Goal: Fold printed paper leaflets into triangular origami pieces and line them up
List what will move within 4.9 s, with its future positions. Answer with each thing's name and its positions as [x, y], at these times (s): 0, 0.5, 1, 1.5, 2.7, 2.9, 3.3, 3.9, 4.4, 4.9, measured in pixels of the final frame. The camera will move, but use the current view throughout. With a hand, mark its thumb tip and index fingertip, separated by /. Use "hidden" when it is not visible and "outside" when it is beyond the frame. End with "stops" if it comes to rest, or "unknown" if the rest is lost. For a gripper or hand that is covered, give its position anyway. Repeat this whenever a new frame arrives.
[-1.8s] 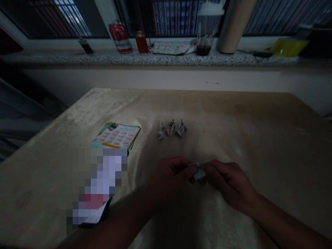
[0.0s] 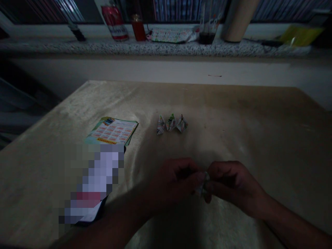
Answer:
folded paper origami piece: [204, 184] [204, 183] [202, 170] [206, 179] [204, 157] [205, 158] [201, 167] [203, 170] [204, 171] [206, 163]
left hand: [209, 177]/[202, 185] [204, 173]/[202, 177] [201, 175]/[201, 175] [203, 177]/[203, 183] [183, 158]/[187, 158] [185, 160]/[188, 161] [190, 173]/[203, 162] [199, 173]/[202, 172] [200, 171]/[201, 173] [197, 166]/[199, 157]
right hand: [204, 193]/[205, 192] [204, 178]/[206, 188] [205, 173]/[202, 175] [205, 173]/[204, 182] [225, 158]/[221, 156] [225, 160]/[223, 156] [216, 168]/[210, 165] [214, 171]/[206, 169] [213, 169]/[206, 165] [220, 162]/[217, 157]

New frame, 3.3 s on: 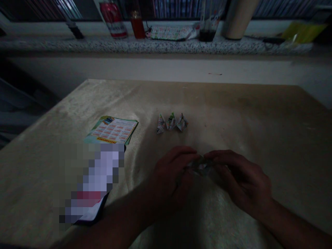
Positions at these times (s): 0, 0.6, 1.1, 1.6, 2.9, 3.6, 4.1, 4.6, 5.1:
folded paper origami piece: [202, 166] [204, 169] [204, 170] [206, 162] [202, 160] [200, 167] [195, 167] [200, 177] [205, 183]
left hand: [191, 172]/[203, 160] [199, 172]/[203, 170] [201, 170]/[202, 172] [197, 165]/[200, 156] [188, 156]/[187, 160] [198, 166]/[192, 162] [193, 161]/[192, 158] [201, 179]/[207, 178] [205, 186]/[209, 187]
right hand: [217, 167]/[211, 164] [214, 170]/[207, 168] [214, 168]/[207, 164] [221, 161]/[218, 156] [211, 160]/[217, 167] [206, 165]/[208, 169] [205, 176]/[198, 170] [213, 180]/[204, 174] [212, 186]/[207, 189]

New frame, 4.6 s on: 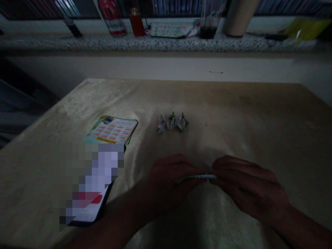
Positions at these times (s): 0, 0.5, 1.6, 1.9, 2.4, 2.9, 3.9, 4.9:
folded paper origami piece: [202, 177] [207, 184] [204, 174] [206, 180] [205, 181] [203, 176] [204, 173] [198, 162]
left hand: [202, 180]/[209, 178] [207, 186]/[211, 187] [205, 177]/[206, 180] [203, 178]/[207, 185] [205, 178]/[208, 188] [204, 171]/[207, 179] [203, 172]/[210, 179] [198, 168]/[195, 146]
right hand: [215, 181]/[206, 174] [214, 186]/[209, 190] [210, 175]/[213, 188] [212, 181]/[217, 195] [211, 177]/[218, 195] [208, 176]/[211, 190] [211, 176]/[198, 183] [205, 174]/[202, 165]

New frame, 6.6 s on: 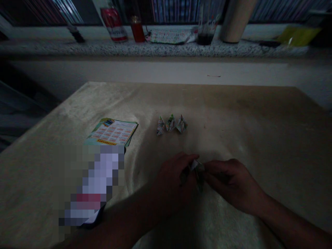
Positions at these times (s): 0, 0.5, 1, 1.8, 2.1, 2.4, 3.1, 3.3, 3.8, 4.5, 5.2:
folded paper origami piece: [197, 171] [198, 169] [201, 165] [200, 166] [200, 165] [204, 137] [192, 125] stops
printed paper leaflet: [113, 132] [113, 132] [113, 132] [113, 132] [113, 132] [113, 132] [113, 132] [113, 132] [108, 134] [119, 133] [207, 169]
left hand: [193, 172]/[200, 158] [193, 170]/[200, 157] [199, 168]/[196, 152] [204, 172]/[198, 158] [201, 167]/[195, 156] [195, 168]/[192, 158] [197, 185]/[201, 170] [198, 189]/[202, 176] [175, 206]/[176, 197] [173, 212]/[177, 198] [187, 174]/[191, 172]
right hand: [201, 175]/[203, 187] [204, 169]/[202, 172] [207, 171]/[205, 162] [202, 176]/[197, 176] [201, 175]/[196, 171] [204, 140]/[199, 138] [199, 126]/[196, 123] [199, 122]/[196, 121] [133, 137]/[133, 137] [138, 129]/[141, 131] [218, 162]/[216, 165]

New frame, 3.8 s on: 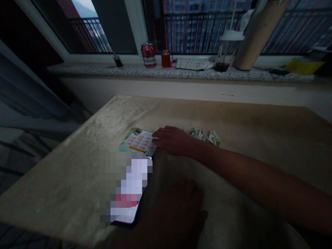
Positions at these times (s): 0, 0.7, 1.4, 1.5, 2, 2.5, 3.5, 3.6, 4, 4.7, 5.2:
printed paper leaflet: [139, 141] [148, 141] [231, 179] [231, 178] [217, 177] [211, 180] stops
left hand: [202, 213]/[202, 205] [201, 220]/[202, 206] [210, 184]/[213, 182] [209, 184]/[211, 182] [206, 185]/[216, 181] [194, 178]/[199, 174] [197, 179]/[201, 173] [197, 179]/[202, 169] [199, 178]/[204, 169] [197, 179]/[201, 172] [194, 177]/[196, 172]
right hand: [158, 145]/[157, 145] [164, 139]/[166, 140] [241, 174]/[238, 177] [246, 165]/[240, 171] [223, 185]/[216, 182] [219, 190]/[212, 187] [215, 191]/[208, 186] [215, 191]/[207, 186] [215, 190]/[208, 187] stops

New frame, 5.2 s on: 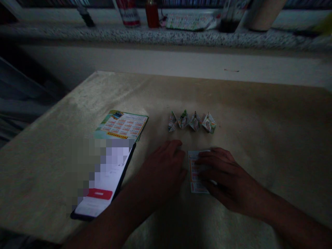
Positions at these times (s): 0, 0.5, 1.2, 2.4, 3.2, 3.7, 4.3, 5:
printed paper leaflet: [198, 172] [198, 172] [200, 172] [203, 171] [204, 172] [203, 171] [204, 171] [211, 174]
left hand: [181, 167]/[185, 162] [186, 169]/[190, 164] [189, 170]/[191, 167] [201, 182]/[213, 175] [199, 183]/[210, 178] [197, 180]/[211, 177] [206, 193]/[209, 178] [210, 177]/[206, 177]
right hand: [205, 183]/[198, 180] [205, 182]/[197, 179] [213, 186]/[195, 173] [212, 173]/[215, 166] [212, 151]/[211, 155] [217, 175]/[208, 158] [221, 194]/[210, 159] [226, 176]/[223, 179]

